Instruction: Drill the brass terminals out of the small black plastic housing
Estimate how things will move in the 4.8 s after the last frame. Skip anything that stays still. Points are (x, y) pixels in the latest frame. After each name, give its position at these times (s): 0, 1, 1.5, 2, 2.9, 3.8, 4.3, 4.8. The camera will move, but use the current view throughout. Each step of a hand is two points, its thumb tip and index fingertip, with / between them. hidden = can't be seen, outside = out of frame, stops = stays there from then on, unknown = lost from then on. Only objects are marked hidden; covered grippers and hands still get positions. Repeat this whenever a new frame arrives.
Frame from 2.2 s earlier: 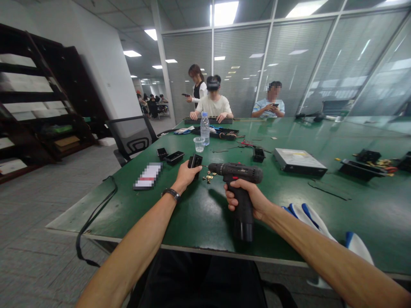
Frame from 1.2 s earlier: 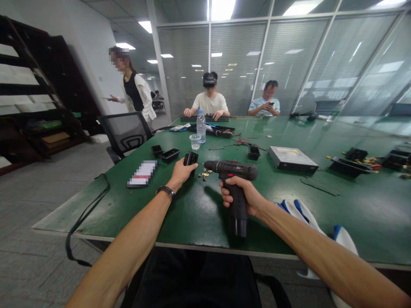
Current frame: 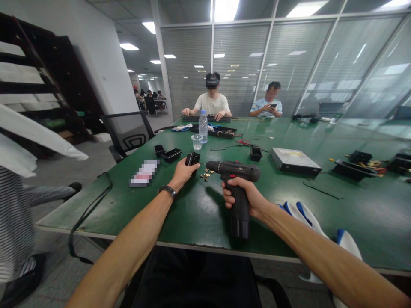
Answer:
left hand: (201, 165)/(196, 162) (201, 165)/(196, 160) (201, 165)/(196, 160) (200, 165)/(195, 160) (190, 155)/(191, 157) (199, 161)/(196, 158) stops

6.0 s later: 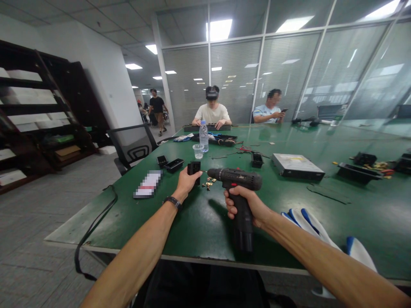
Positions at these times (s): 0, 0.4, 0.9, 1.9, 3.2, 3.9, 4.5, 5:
black cordless drill: (240, 201) (240, 201) (240, 201) (241, 201) (241, 200) (243, 194) stops
left hand: (202, 173)/(198, 170) (203, 173)/(199, 170) (203, 173)/(199, 170) (204, 174)/(199, 170) (202, 173)/(197, 169) (204, 174)/(199, 169) (204, 164)/(205, 166) (200, 163)/(200, 164)
right hand: (231, 192)/(228, 196) (231, 192)/(228, 196) (232, 192)/(229, 195) (232, 191)/(230, 194) (233, 191)/(229, 195) (236, 186)/(231, 188) stops

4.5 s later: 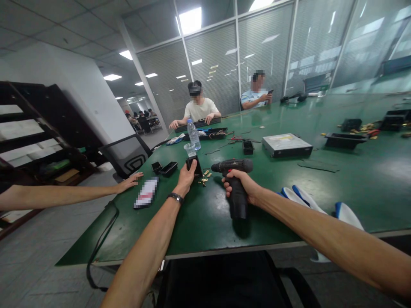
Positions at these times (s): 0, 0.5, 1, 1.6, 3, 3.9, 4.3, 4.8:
black cordless drill: (235, 182) (235, 182) (235, 183) (235, 183) (235, 182) (231, 191) stops
small black plastic housing with brass terminals: (194, 166) (188, 165) (195, 172) (193, 169) stops
left hand: (195, 162)/(197, 164) (191, 162)/(191, 162) (192, 180)/(193, 170) (197, 177)/(192, 165) (184, 170)/(187, 168) (185, 171)/(188, 164) (186, 171)/(189, 164) (192, 172)/(190, 166)
right hand: (227, 176)/(225, 179) (227, 176)/(225, 179) (226, 177)/(224, 179) (226, 177)/(224, 180) (228, 175)/(223, 178) (223, 184)/(218, 188) stops

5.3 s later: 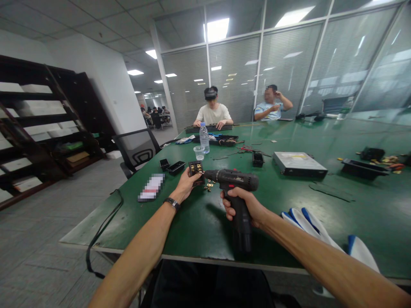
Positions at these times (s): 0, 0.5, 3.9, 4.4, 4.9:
black cordless drill: (237, 203) (236, 202) (224, 199) stops
small black plastic housing with brass terminals: (196, 172) (197, 172) (187, 168) stops
right hand: (230, 193)/(225, 197) (229, 194)/(223, 196) (215, 191)/(216, 195) stops

